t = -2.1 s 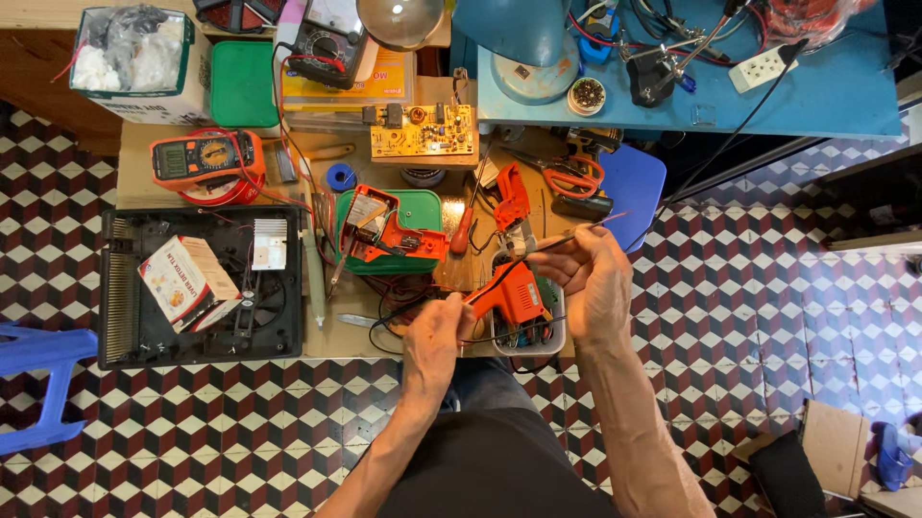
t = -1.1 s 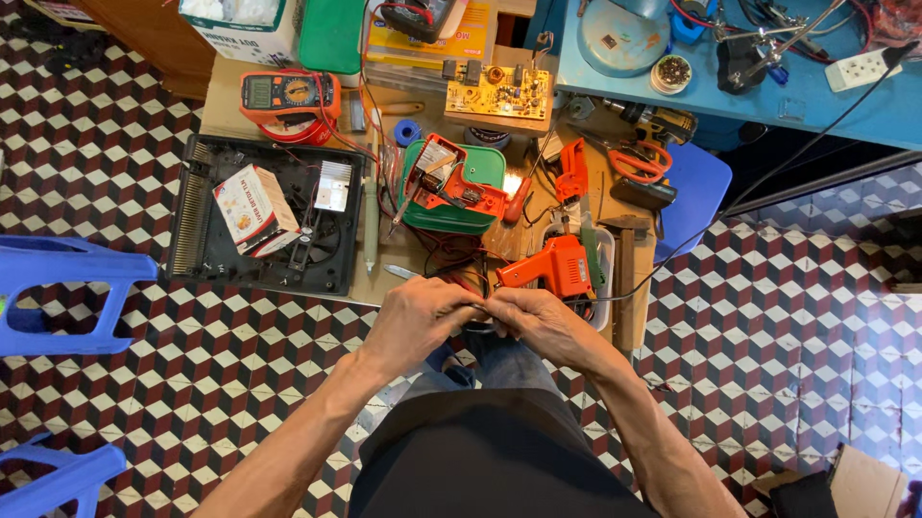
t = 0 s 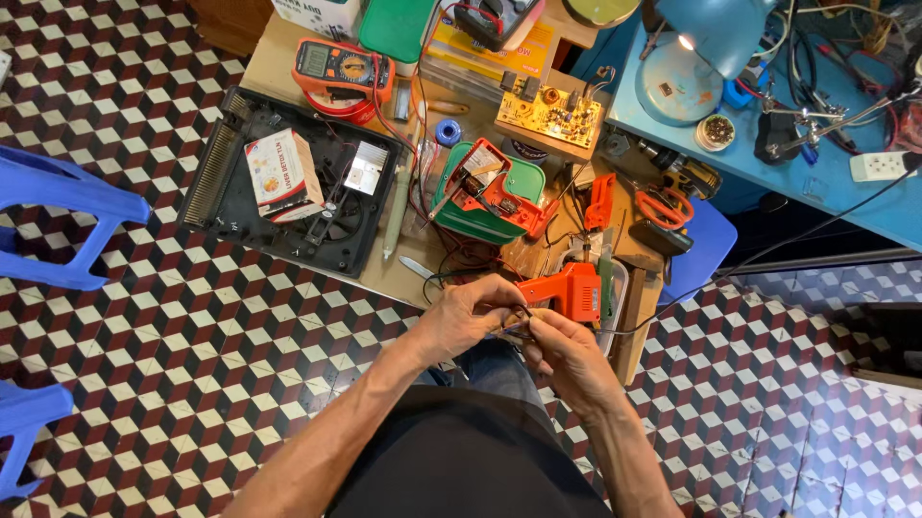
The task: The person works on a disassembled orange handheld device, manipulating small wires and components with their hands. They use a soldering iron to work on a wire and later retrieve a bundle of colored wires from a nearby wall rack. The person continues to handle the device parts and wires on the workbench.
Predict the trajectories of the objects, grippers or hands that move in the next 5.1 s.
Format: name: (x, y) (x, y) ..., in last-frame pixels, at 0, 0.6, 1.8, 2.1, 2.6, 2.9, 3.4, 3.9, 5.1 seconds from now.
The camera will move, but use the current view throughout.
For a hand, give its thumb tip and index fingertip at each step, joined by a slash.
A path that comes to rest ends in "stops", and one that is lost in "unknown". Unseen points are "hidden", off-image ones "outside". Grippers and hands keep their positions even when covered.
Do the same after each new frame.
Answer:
black cable with stripped end: (519, 315) (515, 307) (509, 309) (508, 310) (530, 297) (532, 293) (530, 288) (557, 285) (606, 217)
left hand: (510, 315)/(521, 302) (502, 301)/(516, 298) (502, 283)/(513, 285) (497, 276)/(509, 278) (531, 293)/(538, 277) (546, 306)/(544, 283) (539, 290)/(542, 278) (562, 275)/(568, 260) (606, 207)/(607, 208)
right hand: (539, 322)/(521, 320) (527, 327)/(515, 309) (513, 333)/(499, 337) (509, 338)/(503, 331) (526, 328)/(521, 324) (527, 325)/(527, 327) (527, 329)/(527, 332) (575, 306)/(564, 311) (621, 219)/(611, 223)

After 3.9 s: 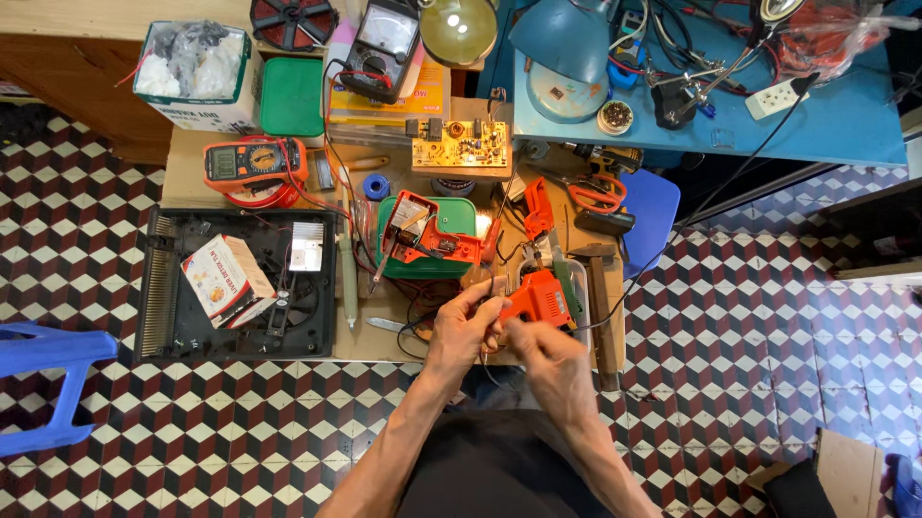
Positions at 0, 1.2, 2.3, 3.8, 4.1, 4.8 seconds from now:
green-handled knife: (563, 278) (563, 278) (563, 278) (555, 241) (560, 237) (562, 245)
black cable with stripped end: (494, 309) (525, 228) hidden hidden hidden hidden
thin copper wire piece: hidden (530, 219) (509, 221) (517, 203) stops
left hand: (496, 299)/(502, 280) (520, 219)/(525, 218) (509, 225)/(512, 232) (515, 204)/(520, 211) stops
right hand: (513, 327)/(508, 333) (540, 224)/(533, 231) (605, 191)/(599, 200) (544, 207)/(526, 204) stops

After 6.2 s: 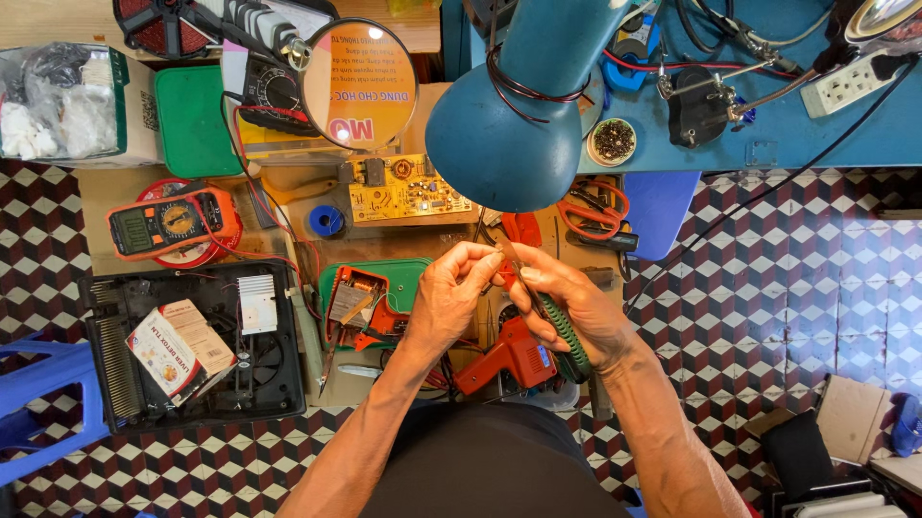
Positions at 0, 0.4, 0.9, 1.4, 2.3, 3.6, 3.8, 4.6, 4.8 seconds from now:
left hand: (494, 259)/(499, 259) (495, 257)/(501, 259) (487, 258)/(500, 267) (487, 264)/(494, 282) (487, 264)/(503, 273) (490, 265)/(498, 267) (490, 265)/(502, 267) (487, 259)/(501, 270) (486, 259)/(500, 275)

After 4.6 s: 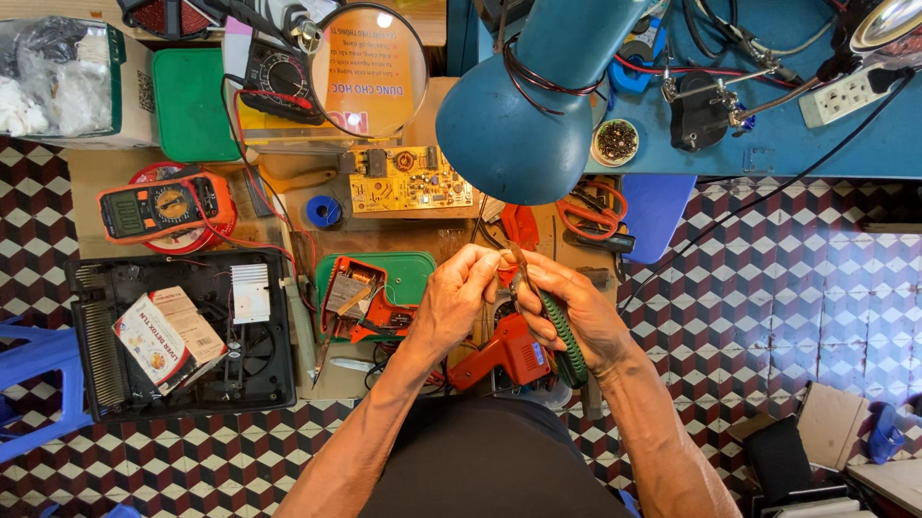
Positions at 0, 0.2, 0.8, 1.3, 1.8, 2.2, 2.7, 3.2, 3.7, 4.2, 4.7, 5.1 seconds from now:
green-handled knife: (552, 314) (555, 310) (550, 315) (553, 313) (551, 320) (544, 343) (517, 337) (454, 326) stops
opened orange soldering gun with exposed transformer: (363, 301) (363, 301) (363, 301) (363, 301) (363, 301) (363, 301) (363, 301) (363, 301) (371, 302) (402, 310) stops
thin copper wire piece: (503, 255) (504, 256) (501, 258) (503, 258) (502, 258) (501, 292) (498, 319) (468, 311) (437, 303) (406, 294) (400, 288) (401, 281)
left hand: (492, 256)/(506, 268) (492, 255)/(504, 273) (492, 256)/(499, 284) (489, 256)/(506, 277) (492, 257)/(501, 272) (486, 291)/(504, 300) (490, 329)/(496, 317) (381, 362)/(384, 340) (316, 305)/(305, 280) (391, 306)/(393, 285) (393, 298)/(386, 290) (393, 298)/(386, 286)
right hand: (539, 269)/(503, 250) (542, 266)/(507, 245) (530, 277)/(507, 256) (539, 267)/(503, 251) (530, 280)/(506, 257) (535, 300)/(499, 284) (510, 306)/(512, 275) (510, 330)/(509, 318) (415, 311)/(424, 295) (413, 301)/(415, 295) (421, 282)/(408, 283) (413, 278)/(409, 278)

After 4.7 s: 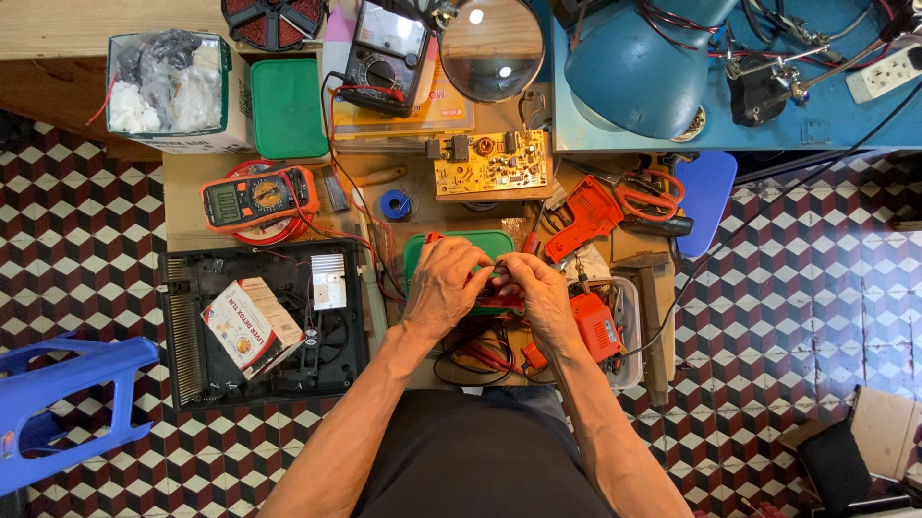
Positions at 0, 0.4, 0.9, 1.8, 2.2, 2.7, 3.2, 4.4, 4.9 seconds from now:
green-handled knife: (552, 294) (552, 294) (552, 294) (553, 308) (554, 314) (581, 307) (506, 281) stops
left hand: (489, 272)/(483, 266) (489, 272)/(483, 262) (490, 265)/(487, 259) (489, 257)/(485, 257) (490, 256)/(488, 254) (488, 251)/(490, 249) stops
right hand: (513, 258)/(497, 262) (505, 256)/(497, 258) (627, 270)/(614, 268) (513, 278)/(555, 260) (546, 323)/(541, 319) (588, 263)/(553, 263) (493, 276)/(514, 239) (494, 267)/(502, 233) (499, 271)/(507, 236)

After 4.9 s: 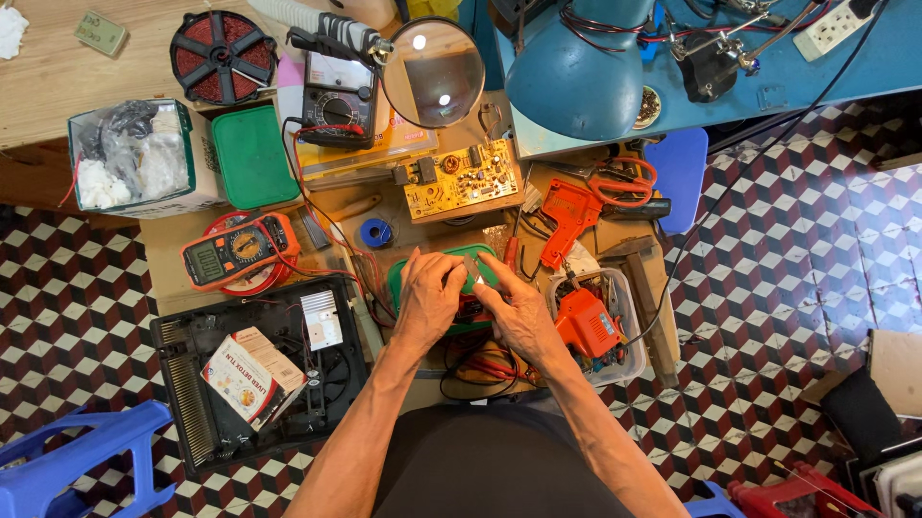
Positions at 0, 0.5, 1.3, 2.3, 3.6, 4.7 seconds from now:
green-handled knife: (487, 291) (488, 289) (492, 288) (488, 290) (489, 286) (514, 304)
right hand: (479, 287)/(483, 251) (483, 292)/(491, 252) (487, 288)/(489, 254) (480, 291)/(483, 255) (480, 281)/(480, 256) (511, 264)/(491, 256)

